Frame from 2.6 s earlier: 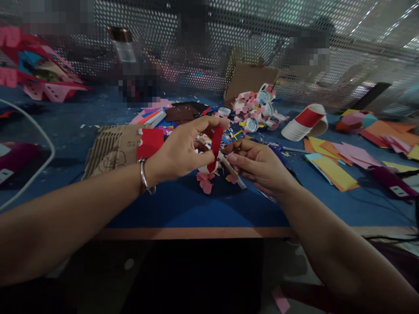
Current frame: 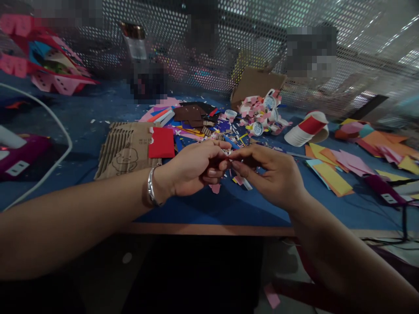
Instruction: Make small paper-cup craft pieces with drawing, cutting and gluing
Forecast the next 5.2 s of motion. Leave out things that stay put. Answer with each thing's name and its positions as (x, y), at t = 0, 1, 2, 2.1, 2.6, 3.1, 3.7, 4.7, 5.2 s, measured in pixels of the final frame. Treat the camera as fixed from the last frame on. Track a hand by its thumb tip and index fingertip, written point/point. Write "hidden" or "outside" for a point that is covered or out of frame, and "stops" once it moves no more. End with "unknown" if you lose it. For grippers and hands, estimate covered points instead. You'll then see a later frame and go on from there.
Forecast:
red paper strip: (227, 156) (232, 150) (212, 134) (213, 135) (216, 142) (221, 150) stops
blue pen: (225, 145) (225, 145) (225, 145) (246, 148) (255, 143) (260, 156) (258, 158) (262, 160) (261, 164)
left hand: (226, 158)/(230, 149) (233, 157)/(223, 157) (224, 139)/(212, 131) (226, 138)/(212, 135) (227, 145)/(217, 142) (233, 151)/(223, 150) (232, 154)/(222, 154) (230, 154)/(224, 152) (236, 158)/(225, 152)
right hand: (231, 163)/(226, 161) (243, 141)/(247, 146) (243, 145)/(231, 144) (243, 146)/(231, 146) (244, 150)/(247, 138) (238, 159)/(238, 159) (236, 160)/(236, 163) (240, 160)/(239, 161) (239, 162)/(240, 168)

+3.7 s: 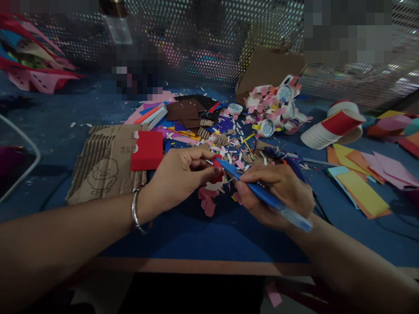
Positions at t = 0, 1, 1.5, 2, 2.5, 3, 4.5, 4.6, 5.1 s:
red paper strip: (217, 165) (216, 166) (217, 167) (218, 172) (214, 164) (217, 166) (207, 148) (208, 149) (182, 117)
blue pen: (264, 194) (270, 195) (268, 198) (269, 200) (275, 173) (281, 200) (252, 176) (256, 176) (256, 176)
left hand: (230, 173)/(218, 170) (227, 172)/(220, 168) (234, 179)/(221, 168) (236, 185)/(221, 171) (226, 172)/(219, 162) (239, 176)/(222, 172) (211, 154)/(210, 151) (213, 155)/(210, 152) (189, 123)/(183, 124)
right hand: (235, 182)/(233, 188) (241, 182)/(237, 187) (238, 185)/(239, 195) (240, 185)/(239, 194) (250, 166)/(250, 162) (249, 181)/(247, 181) (255, 163)/(242, 159) (249, 164)/(239, 159) (236, 168)/(232, 168)

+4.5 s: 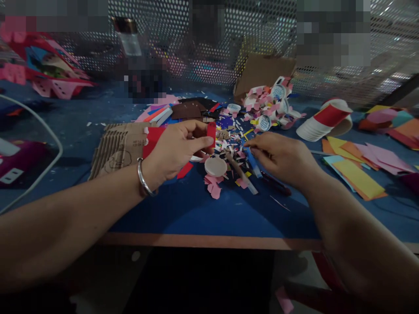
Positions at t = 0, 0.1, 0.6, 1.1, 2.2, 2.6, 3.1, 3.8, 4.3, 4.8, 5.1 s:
red paper strip: (211, 137) (212, 137) (189, 109) (185, 109) (194, 174) stops
small brown cardboard strip: hidden hidden hidden hidden hidden hidden (204, 131) (213, 123) (219, 134) (218, 133) (216, 133)
left hand: (215, 141)/(214, 137) (217, 141)/(215, 138) (196, 113)/(191, 113) (187, 114)/(185, 113) (203, 167)/(186, 173) (206, 143)/(206, 138) (199, 135)/(203, 130) (212, 124)/(213, 125) (220, 128)/(218, 137) (216, 134)/(216, 128) (213, 140)/(213, 128)
right hand: (254, 151)/(242, 149) (249, 150)/(240, 148) (238, 153)/(234, 155) (250, 140)/(251, 146) (257, 157)/(250, 153) (257, 159)/(250, 154) (256, 153)/(254, 151) (264, 138)/(267, 143) (279, 128)/(280, 138) (279, 154)/(298, 154) (277, 157)/(294, 154)

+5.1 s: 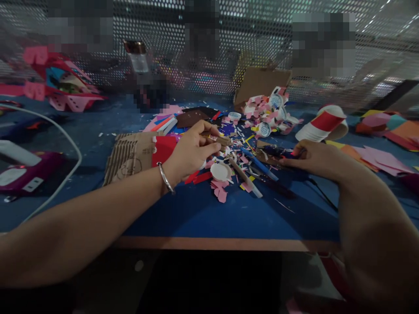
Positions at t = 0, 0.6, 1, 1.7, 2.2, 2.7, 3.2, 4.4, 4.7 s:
small brown cardboard strip: (221, 140) (225, 145) (226, 148) (228, 150) (228, 152) (228, 152) (228, 152) (230, 141) (225, 138)
dark blue hot glue gun: (284, 154) (286, 145) (281, 144) (277, 142) (275, 143) (277, 142) (276, 142) (288, 139) (286, 153)
left hand: (219, 147)/(219, 136) (226, 152)/(226, 141) (230, 155)/(231, 143) (232, 160)/(233, 146) (231, 162)/(232, 147) (232, 161)/(233, 147) (232, 162)/(232, 146) (228, 146)/(225, 134) (222, 143)/(219, 132)
right hand: (279, 161)/(295, 158) (290, 156)/(303, 152) (279, 158)/(295, 153) (274, 156)/(289, 154) (276, 157)/(289, 155) (277, 157)/(289, 157) (278, 156)/(289, 157) (288, 155)/(303, 151) (292, 160)/(304, 158)

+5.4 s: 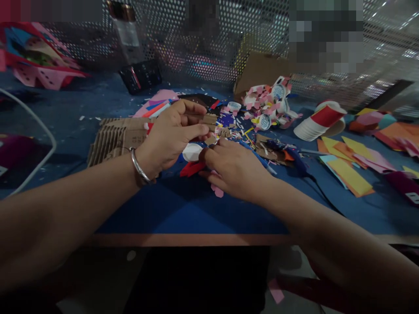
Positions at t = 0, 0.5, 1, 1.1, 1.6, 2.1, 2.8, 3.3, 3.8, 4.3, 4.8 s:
red paper strip: (195, 169) (195, 169) (195, 169) (195, 169) hidden hidden (220, 137) (223, 139) (222, 139) (221, 140) (224, 130)
small brown cardboard strip: (206, 120) (204, 121) (204, 122) (204, 122) (205, 122) (204, 120) (211, 129) (214, 134) (213, 134) (213, 136) hidden
left hand: (210, 129)/(204, 113) (211, 133)/(209, 114) (213, 131)/(210, 115) (212, 132)/(209, 116) (212, 132)/(211, 117) (212, 129)/(210, 114) (207, 139)/(215, 123) (218, 144)/(219, 132) (218, 143)/(218, 133) (217, 143)/(215, 134) (213, 132)/(209, 121)
right hand: (205, 170)/(202, 163) (200, 172)/(199, 163) (202, 169)/(201, 163) (200, 169)/(199, 162) (196, 166)/(195, 161) (197, 169)/(197, 168) (228, 139)/(228, 137) (228, 140)/(228, 138) (226, 142)/(227, 139) (226, 144)/(227, 140) (226, 137)/(237, 122)

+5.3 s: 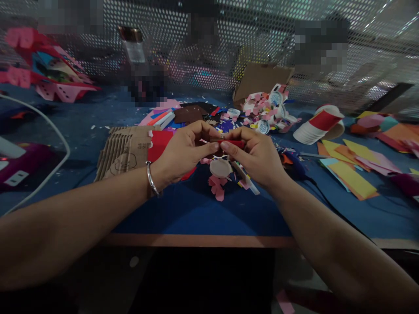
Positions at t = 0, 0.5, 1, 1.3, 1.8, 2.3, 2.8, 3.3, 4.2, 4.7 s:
red paper strip: (230, 145) (234, 144) (230, 136) (232, 134) (231, 135) (221, 132) (211, 125) (208, 124) (208, 129) (211, 133)
dark blue hot glue gun: (293, 158) (293, 158) (293, 158) (293, 158) (293, 158) (293, 158) (288, 153) (286, 151) (279, 131) (267, 133)
left hand: (224, 147)/(217, 138) (223, 147)/(222, 144) (219, 137)/(214, 128) (219, 135)/(213, 130) (221, 153)/(226, 137) (225, 157)/(225, 151) (214, 139)/(213, 144) (213, 139)/(208, 140) (216, 139)/(211, 146) (220, 144)/(216, 150)
right hand: (216, 143)/(224, 144) (216, 148)/(227, 151) (218, 145)/(228, 139) (212, 148)/(217, 143) (218, 147)/(222, 146) (219, 150)/(221, 152) (245, 141)/(247, 142) (282, 158)/(297, 154) (276, 148)/(292, 136) (268, 150)/(281, 145)

